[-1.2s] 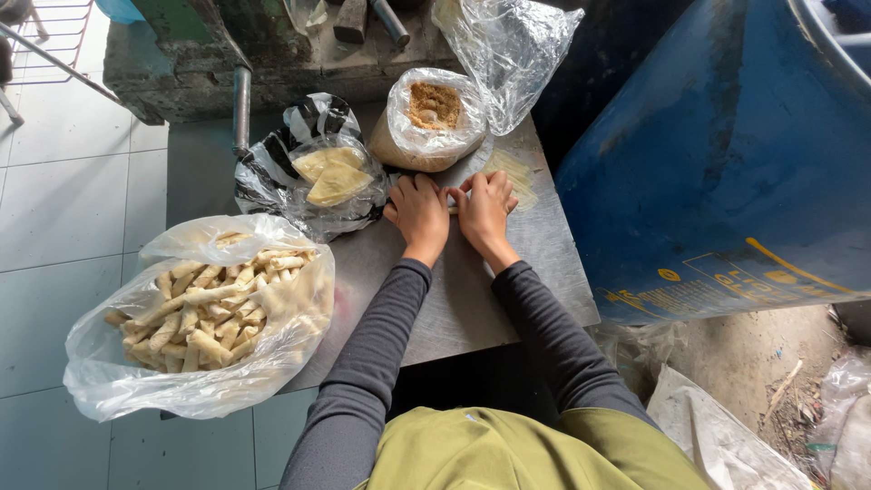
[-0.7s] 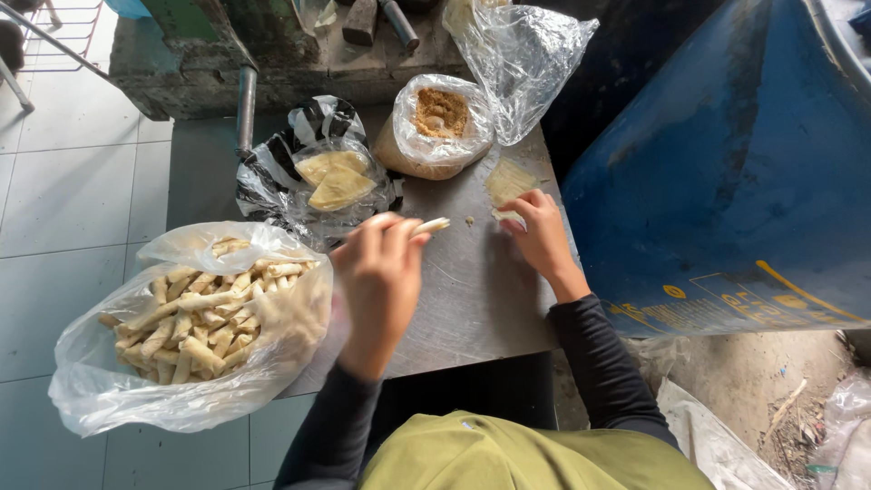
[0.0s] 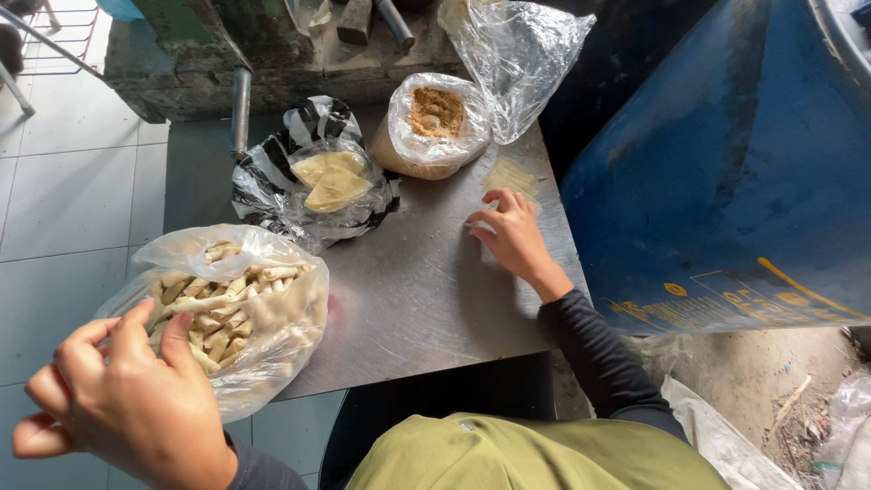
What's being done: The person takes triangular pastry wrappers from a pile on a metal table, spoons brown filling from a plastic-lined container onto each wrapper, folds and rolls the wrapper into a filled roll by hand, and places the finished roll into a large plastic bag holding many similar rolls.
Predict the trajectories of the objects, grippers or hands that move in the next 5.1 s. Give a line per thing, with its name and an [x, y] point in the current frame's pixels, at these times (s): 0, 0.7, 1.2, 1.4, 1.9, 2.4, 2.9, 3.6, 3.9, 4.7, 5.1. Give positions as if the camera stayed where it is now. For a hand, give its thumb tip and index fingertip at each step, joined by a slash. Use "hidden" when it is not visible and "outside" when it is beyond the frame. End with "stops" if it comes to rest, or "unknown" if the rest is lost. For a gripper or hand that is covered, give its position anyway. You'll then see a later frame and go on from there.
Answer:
triangular pastry wrapper: [485, 220] [506, 214] [520, 210] [511, 218] [485, 236] [483, 245] stops
small clear plastic spoon: [433, 127] [433, 127] [433, 127] [433, 127] [433, 127] [433, 127] [431, 125] [445, 122] [459, 116] [499, 216] [492, 242]
left hand: [179, 350]/[160, 342] [499, 220]/[490, 209] [511, 204]/[502, 200] [498, 215]/[489, 206] [469, 242]/[463, 225] [466, 239]/[459, 239] [467, 238]/[459, 235] [465, 237]/[459, 234] [467, 236]/[460, 231] [462, 244]/[459, 232] [461, 242]/[457, 232]
right hand: [479, 231]/[474, 222] [537, 199]/[523, 191] [542, 182]/[544, 180] [524, 204]/[520, 201] [531, 240]/[510, 238] [463, 152]/[456, 131] [436, 148]/[427, 135] [458, 107]/[460, 105] [473, 95]/[473, 96] [531, 196]/[526, 196] [517, 234]/[512, 231]

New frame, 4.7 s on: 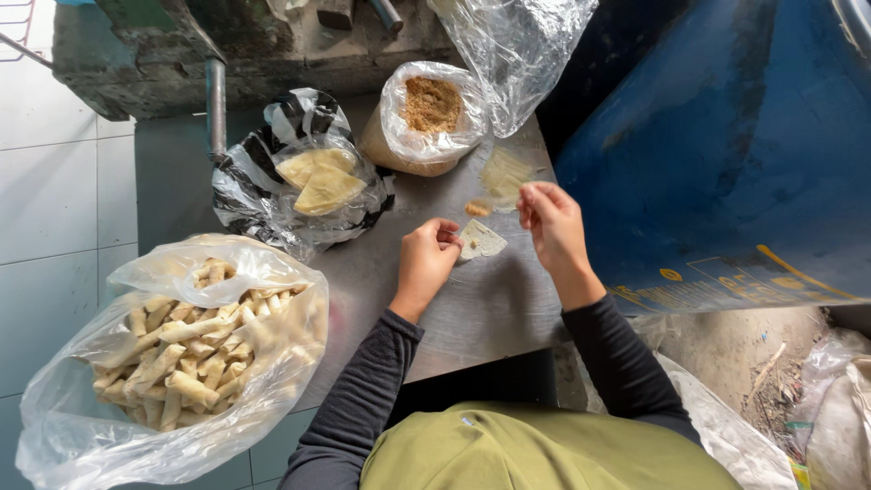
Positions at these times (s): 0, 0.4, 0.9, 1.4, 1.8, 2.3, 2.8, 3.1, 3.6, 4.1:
small clear plastic spoon: [495, 208] [490, 237] [502, 241] [435, 111] [427, 110] stops
left hand: [460, 240]/[455, 227] [458, 238]/[453, 227] [461, 238]/[457, 227] [467, 241]/[465, 230] [479, 245]/[476, 241] [479, 249]/[474, 241] [470, 249]/[469, 252] [478, 238]/[471, 233] [476, 244]/[470, 237] [477, 234]/[472, 228]
right hand: [529, 188]/[524, 188] [516, 229]/[511, 226] [540, 245]/[536, 238] [475, 136]/[456, 103] [508, 236]/[511, 224] [497, 246]/[500, 238] [482, 260]/[478, 246] [483, 239]/[483, 237] [482, 245]/[486, 240] [479, 241]/[485, 232]

